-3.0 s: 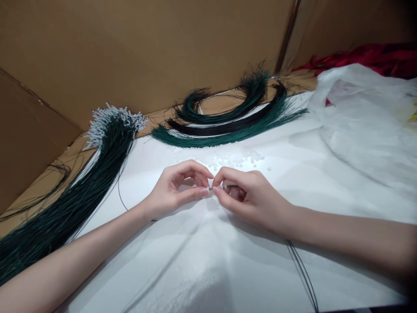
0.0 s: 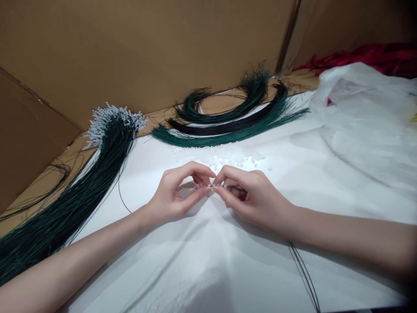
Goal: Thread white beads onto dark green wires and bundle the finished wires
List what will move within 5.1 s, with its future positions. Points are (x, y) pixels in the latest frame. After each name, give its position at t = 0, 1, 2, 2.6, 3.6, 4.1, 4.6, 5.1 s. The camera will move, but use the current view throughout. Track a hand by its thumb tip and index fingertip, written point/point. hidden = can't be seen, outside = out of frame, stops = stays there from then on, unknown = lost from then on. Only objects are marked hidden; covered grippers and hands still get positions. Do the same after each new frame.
left hand: (212, 193)/(214, 179) (211, 192)/(214, 172) (207, 192)/(216, 175) (206, 193)/(216, 182) (206, 195)/(214, 183) (204, 199)/(211, 188) (203, 200)/(208, 187) (208, 199)/(215, 183)

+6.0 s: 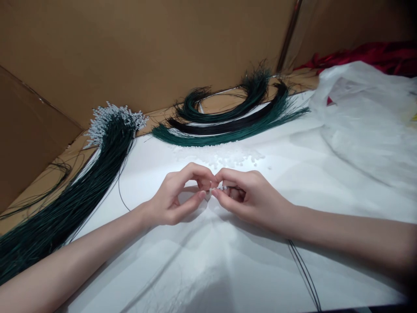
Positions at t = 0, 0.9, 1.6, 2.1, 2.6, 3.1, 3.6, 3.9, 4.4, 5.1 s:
left hand: (204, 197)/(213, 183) (205, 194)/(212, 184) (204, 201)/(203, 188) (201, 186)/(204, 185) (203, 188)/(209, 177) (204, 187)/(208, 189) (205, 190)/(202, 204) (208, 193)/(203, 204) (209, 196)/(205, 207) (207, 191)/(204, 207)

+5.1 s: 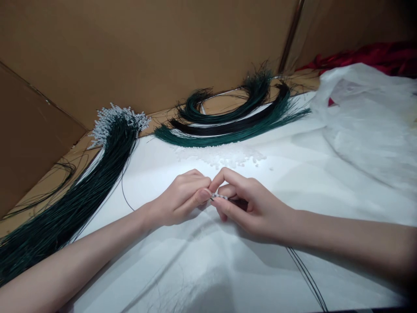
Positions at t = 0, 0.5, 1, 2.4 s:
bunch of dark green wires with white beads: (292, 253) (292, 252) (292, 253) (278, 228)
left hand: (209, 191)/(206, 207) (211, 191)/(207, 207) (212, 191)/(206, 205) (263, 234)/(270, 184)
right hand: (214, 200)/(216, 200) (213, 199)/(216, 192) (214, 202)/(216, 192) (220, 117)/(224, 112)

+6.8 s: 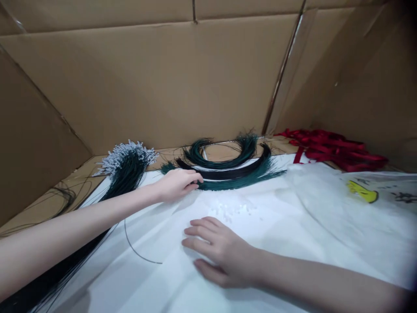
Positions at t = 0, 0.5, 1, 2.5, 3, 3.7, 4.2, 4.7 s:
thin dark green wire strands: hidden hidden hidden (229, 168) (222, 161) (215, 155) (213, 149) (208, 206)
left hand: (197, 184)/(200, 183) (218, 173)/(216, 176) (223, 181)/(220, 181) (221, 170)/(217, 174) (199, 169)/(194, 174) (183, 165)/(176, 170) (155, 170)/(153, 179) (121, 242)/(119, 257)
right hand: (196, 262)/(182, 247) (200, 266)/(192, 262) (199, 263)/(190, 258) (237, 160)/(227, 161) (252, 136)/(247, 138) (260, 115)/(252, 121) (281, 87)/(275, 101) (330, 87)/(362, 91)

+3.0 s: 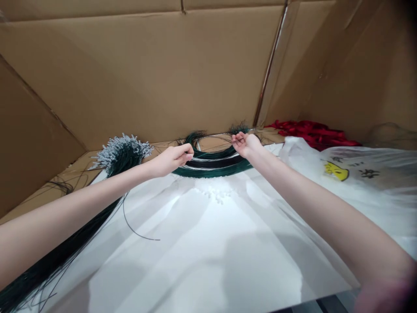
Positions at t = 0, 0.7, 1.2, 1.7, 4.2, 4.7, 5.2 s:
thin dark green wire strands: (214, 150) (207, 143) (203, 135) (196, 178) outside (233, 291) (241, 280)
left hand: (192, 156)/(187, 160) (177, 153)/(171, 158) (150, 156)/(148, 166) (121, 216)/(120, 231) (144, 213)/(147, 230) (211, 206)/(210, 205) (207, 205)/(204, 206)
right hand: (241, 125)/(238, 128) (248, 105)/(240, 110) (262, 75)/(256, 88) (296, 72)/(312, 72) (216, 189)/(211, 208) (206, 198)/(211, 216) (207, 206)/(215, 221)

